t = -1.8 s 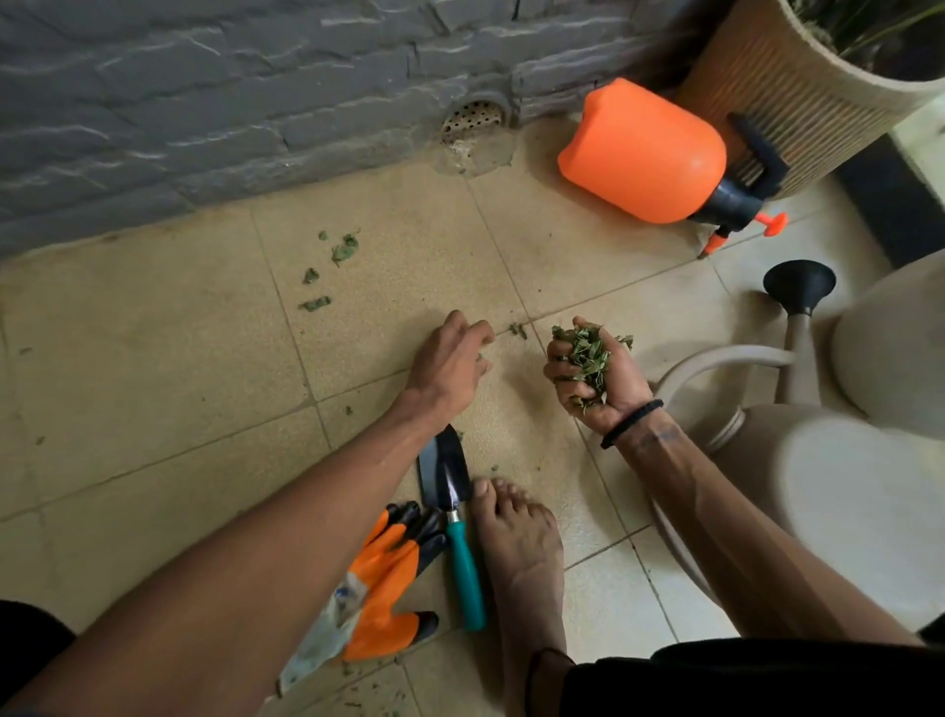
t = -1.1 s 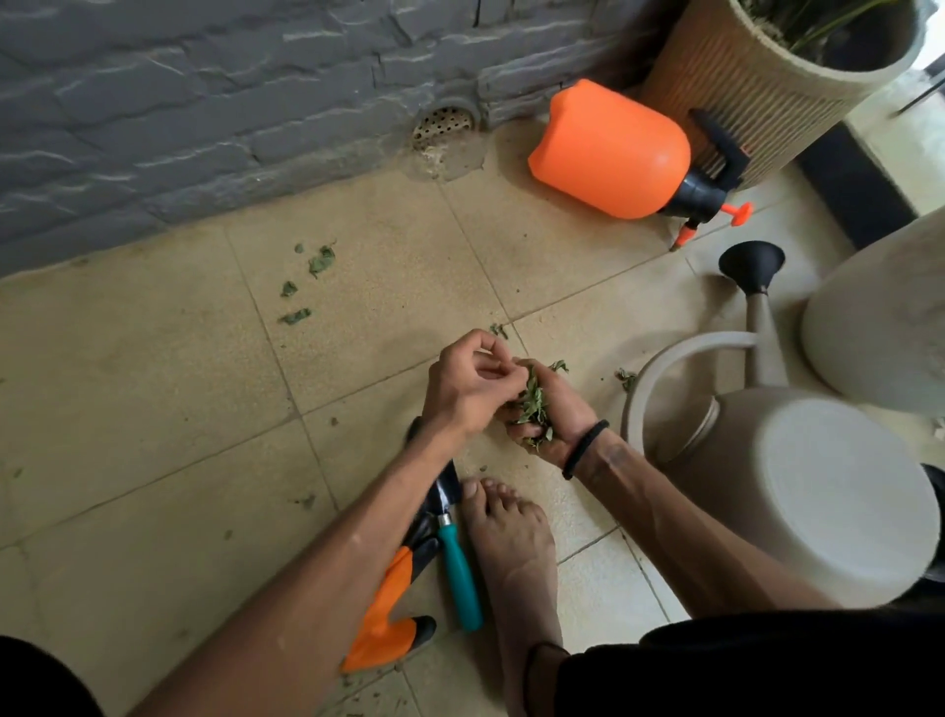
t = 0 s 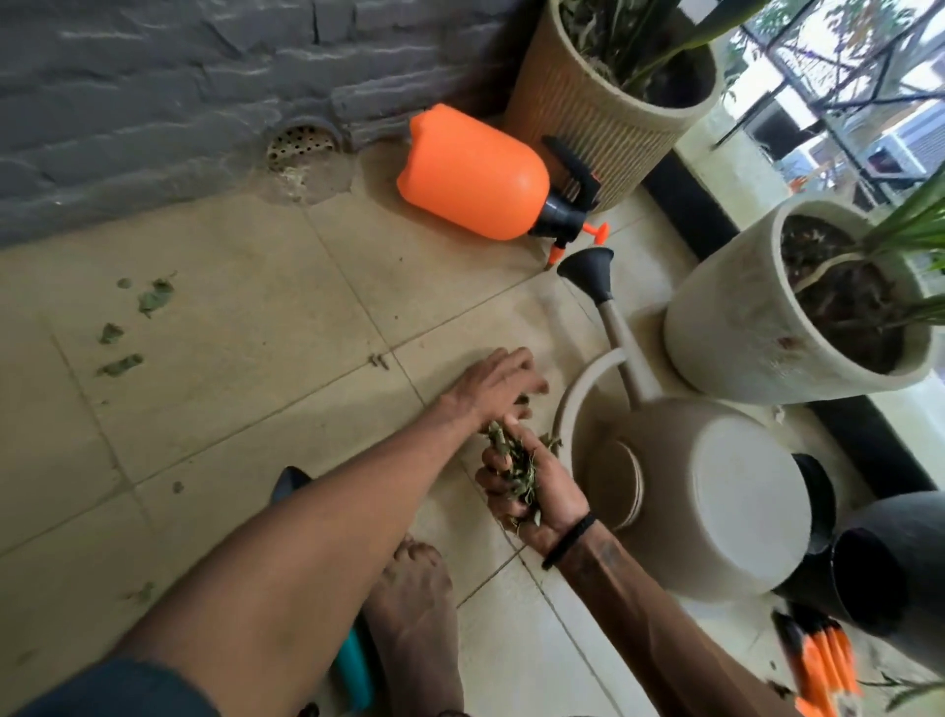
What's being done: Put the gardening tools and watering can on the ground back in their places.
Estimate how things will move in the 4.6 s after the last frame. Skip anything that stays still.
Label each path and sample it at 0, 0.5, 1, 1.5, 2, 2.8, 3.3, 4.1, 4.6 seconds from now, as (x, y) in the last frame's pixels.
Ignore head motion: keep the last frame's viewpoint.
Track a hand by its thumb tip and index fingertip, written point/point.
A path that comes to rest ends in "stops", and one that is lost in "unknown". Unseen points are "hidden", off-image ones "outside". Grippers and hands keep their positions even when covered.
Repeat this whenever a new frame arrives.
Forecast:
bunch of green leaf clippings: (518, 466) (485, 444) (464, 426) (476, 393) (421, 409) (412, 408) (416, 407) (378, 392) (406, 382)
hand trowel with teal handle: (350, 650) (350, 650) (350, 650) (350, 650) (350, 650) (319, 592) (304, 621) (309, 603) (309, 603)
left hand: (526, 402)/(540, 379) (478, 413)/(460, 408) (454, 411)/(459, 418) (375, 368)/(387, 345) (401, 378)/(390, 362) (297, 486)/(285, 475) (305, 492)/(293, 468) (85, 337)/(86, 324) (174, 282)/(139, 256)
right hand: (503, 419)/(492, 437) (468, 395)/(458, 416) (437, 369)/(416, 406) (466, 340)/(465, 368) (404, 352)/(390, 377) (362, 393)/(379, 398) (364, 402)/(388, 400) (321, 399)/(352, 398) (361, 394)/(389, 405)

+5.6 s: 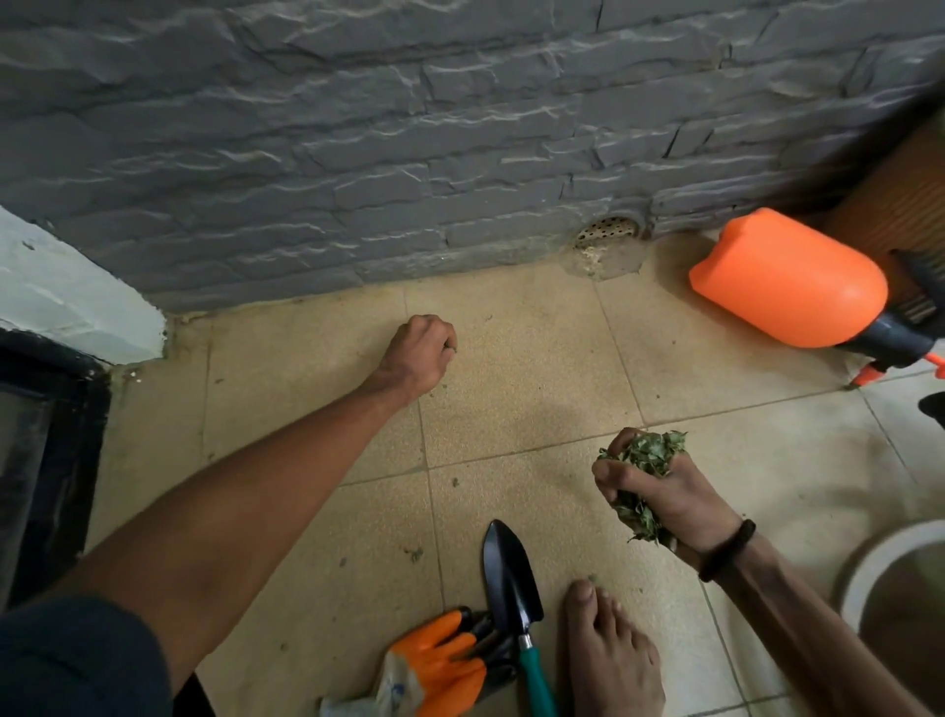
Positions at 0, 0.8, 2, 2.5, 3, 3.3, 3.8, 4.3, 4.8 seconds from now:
bunch of green leaf clippings: (645, 476) (474, 463) (265, 497) (322, 447) hidden hidden hidden hidden hidden
left hand: (445, 350)/(449, 349) (445, 464)/(434, 450) unknown
right hand: (589, 470)/(617, 477) (423, 491)/(440, 472) (237, 522)/(244, 525) (290, 475)/(293, 476) unknown

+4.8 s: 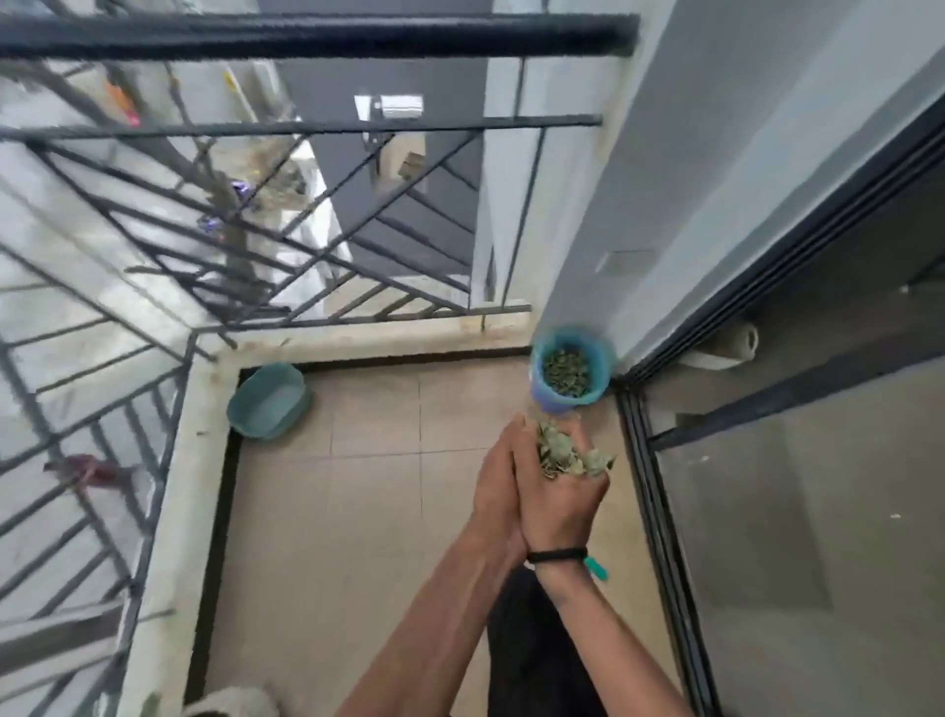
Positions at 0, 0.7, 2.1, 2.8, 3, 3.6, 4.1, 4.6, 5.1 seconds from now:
bunch of green leaf clippings: (565, 452) (571, 357) hidden hidden hidden hidden hidden hidden hidden
left hand: (524, 426)/(555, 442) (569, 329)/(582, 346) outside outside outside outside outside outside outside
right hand: (526, 423)/(536, 436) (575, 352)/(585, 356) outside outside outside unknown

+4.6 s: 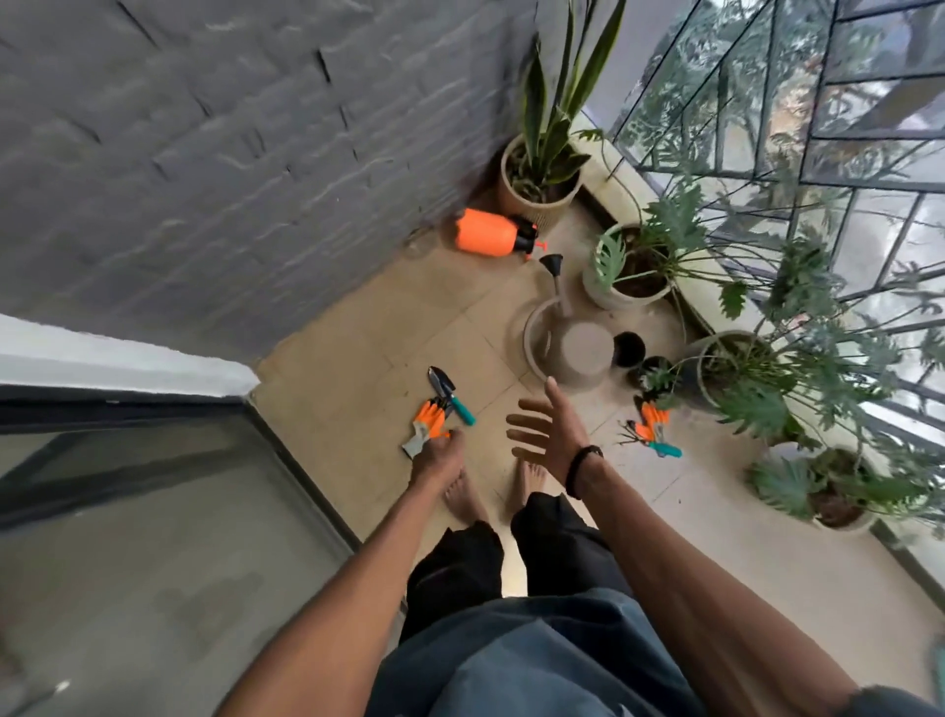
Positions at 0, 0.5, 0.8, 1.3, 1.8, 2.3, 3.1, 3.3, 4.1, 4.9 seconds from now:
beige watering can: (571, 347) (571, 347) (571, 347) (571, 347) (577, 345) (574, 337) (546, 314) (565, 318) (831, 556) outside
left hand: (457, 427)/(460, 452) (514, 349)/(518, 373) (551, 308)/(550, 337) (505, 315)/(507, 329) (491, 332)/(493, 337) (497, 316)/(498, 322) (521, 298)/(517, 321) (530, 291)/(521, 315) (758, 471)/(755, 509) outside
right hand: (545, 381)/(515, 408) (571, 319)/(544, 346) (578, 287)/(555, 314) (526, 305)/(518, 319) (520, 326)/(534, 335) (527, 321)/(531, 327) (586, 285)/(568, 322) (613, 281)/(594, 329) outside/(935, 628) outside

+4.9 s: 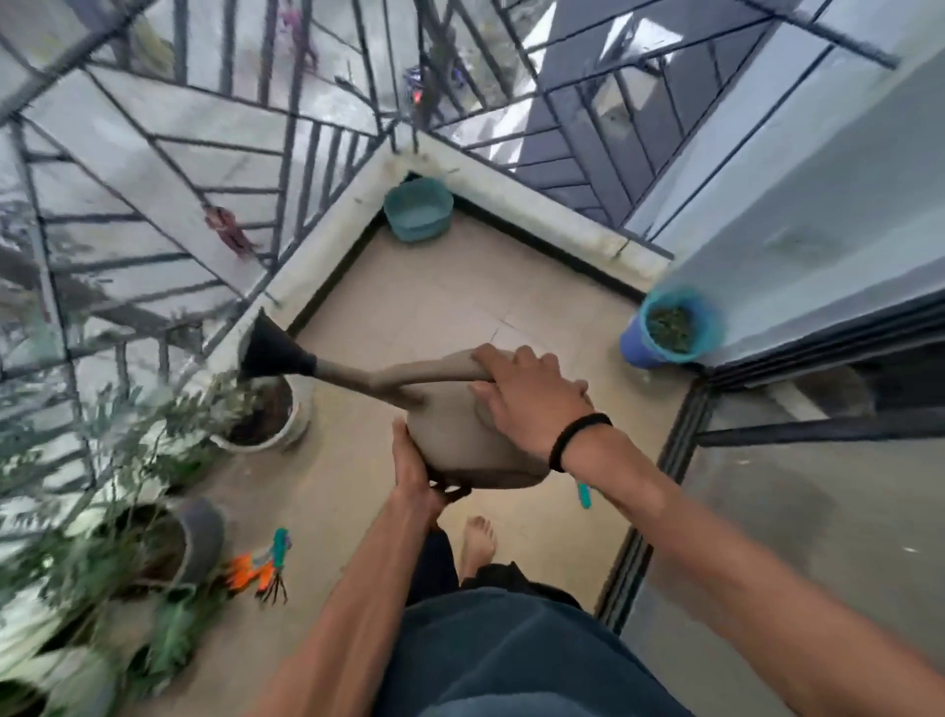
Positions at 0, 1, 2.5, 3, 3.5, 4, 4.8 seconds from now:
beige watering can: (465, 418) (590, 278) (598, 309) (601, 294) (604, 296) (604, 296) hidden
left hand: (403, 415)/(448, 429) (585, 251)/(593, 247) (591, 259)/(587, 265) (600, 212)/(598, 221) (585, 166)/(586, 175) (461, 321)/(465, 327) outside
right hand: (480, 378)/(474, 358) (627, 252)/(603, 241) (620, 286)/(613, 281) (627, 260)/(630, 255) (630, 221)/(629, 216) (495, 298)/(488, 287) outside

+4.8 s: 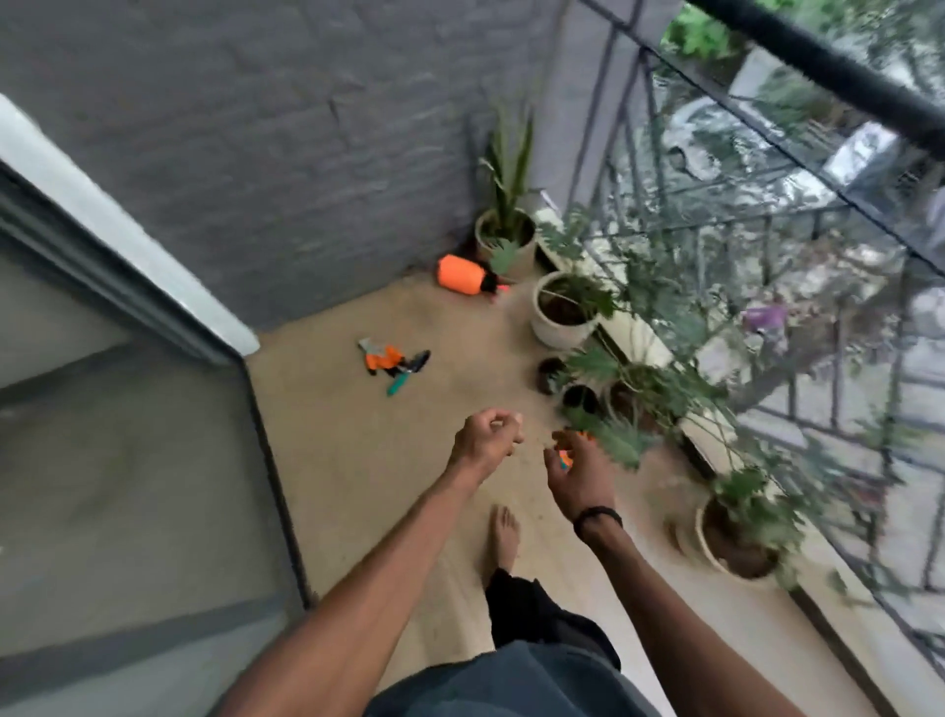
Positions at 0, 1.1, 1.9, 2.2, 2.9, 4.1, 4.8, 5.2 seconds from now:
orange pump spray bottle: (465, 276) (465, 276) (465, 276) (462, 277) (454, 263) (420, 207) (500, 294) (557, 385)
left hand: (518, 417)/(518, 428) (439, 208)/(438, 216) (456, 255)/(457, 259) (456, 267)/(457, 271) (441, 256)/(441, 262) (376, 195)/(388, 223) (483, 249)/(492, 290) (565, 329)/(558, 368)
right hand: (547, 454)/(551, 444) (459, 220)/(460, 225) (491, 263)/(496, 265) (487, 273)/(493, 272) (465, 259)/(471, 265) (464, 177)/(454, 185) (528, 239)/(539, 235) (601, 358)/(615, 365)

